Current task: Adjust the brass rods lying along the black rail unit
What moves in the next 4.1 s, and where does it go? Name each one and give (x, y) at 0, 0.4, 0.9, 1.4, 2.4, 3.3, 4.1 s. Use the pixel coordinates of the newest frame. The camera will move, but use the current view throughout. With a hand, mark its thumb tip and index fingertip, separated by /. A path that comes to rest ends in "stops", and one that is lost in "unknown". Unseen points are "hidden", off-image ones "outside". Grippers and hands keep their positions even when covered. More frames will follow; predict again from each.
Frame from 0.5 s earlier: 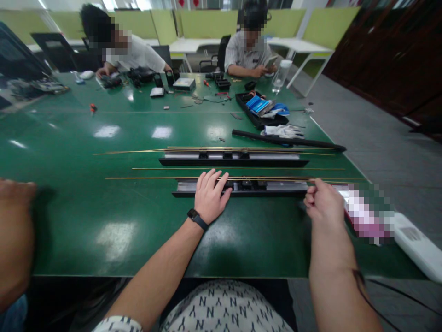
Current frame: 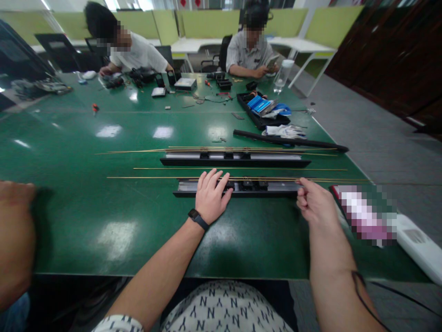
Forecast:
long thin brass rod: (283, 180) (286, 180) (284, 180) (278, 180) (265, 181) (248, 180) (233, 179)
right hand: (299, 178)/(299, 182) (306, 180)/(305, 181) (304, 178)/(303, 181) (298, 177)/(297, 182) (299, 177)/(299, 182) (295, 176)/(294, 182) (291, 176)/(289, 182)

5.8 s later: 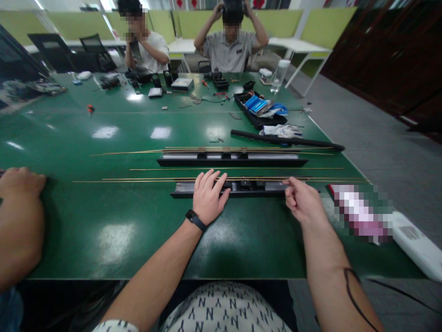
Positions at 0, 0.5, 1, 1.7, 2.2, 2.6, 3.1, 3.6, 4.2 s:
long thin brass rod: (211, 181) (206, 181) (203, 180) (202, 181) (201, 182) (201, 181) (198, 181) stops

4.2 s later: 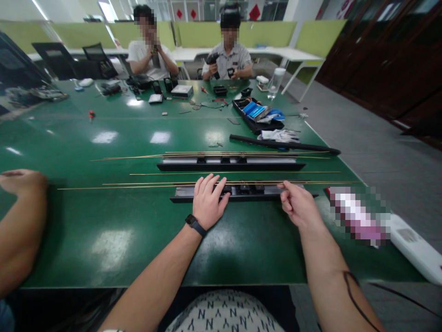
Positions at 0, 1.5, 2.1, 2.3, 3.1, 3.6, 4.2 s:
long thin brass rod: (198, 186) (197, 186) (193, 185) (193, 185) stops

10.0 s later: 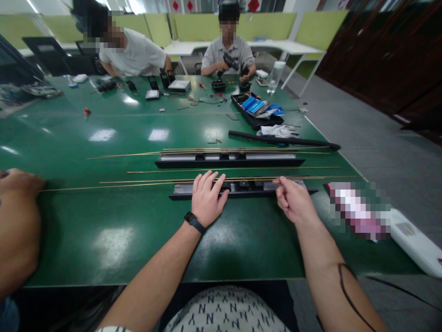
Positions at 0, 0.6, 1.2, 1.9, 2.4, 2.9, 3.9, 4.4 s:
long thin brass rod: (182, 184) (182, 184) (187, 183) (188, 183) (191, 183) (192, 183) (202, 182) (209, 181)
right hand: (278, 175)/(275, 181) (278, 175)/(274, 181) (290, 175)/(287, 180) (287, 173)/(285, 180) (284, 174)/(281, 180) (282, 174)/(281, 181) (285, 174)/(284, 181) (288, 175)/(286, 181)

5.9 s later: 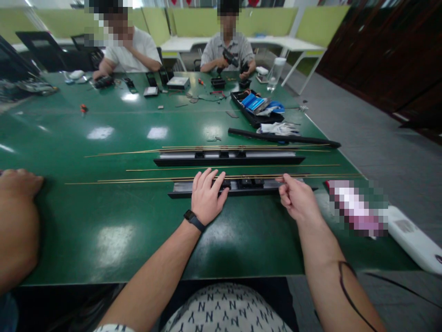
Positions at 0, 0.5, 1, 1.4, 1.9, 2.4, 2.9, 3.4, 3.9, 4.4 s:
long thin brass rod: (204, 180) (206, 179) (206, 179) (206, 179) (211, 179) (207, 179) (218, 179) (203, 179) (191, 180) (182, 181)
right hand: (283, 172)/(279, 179) (267, 181)/(258, 183) (255, 190)/(247, 182) (273, 175)/(266, 182) (287, 172)/(285, 179) (282, 173)/(279, 178) (294, 171)/(293, 178) (285, 171)/(284, 179) stops

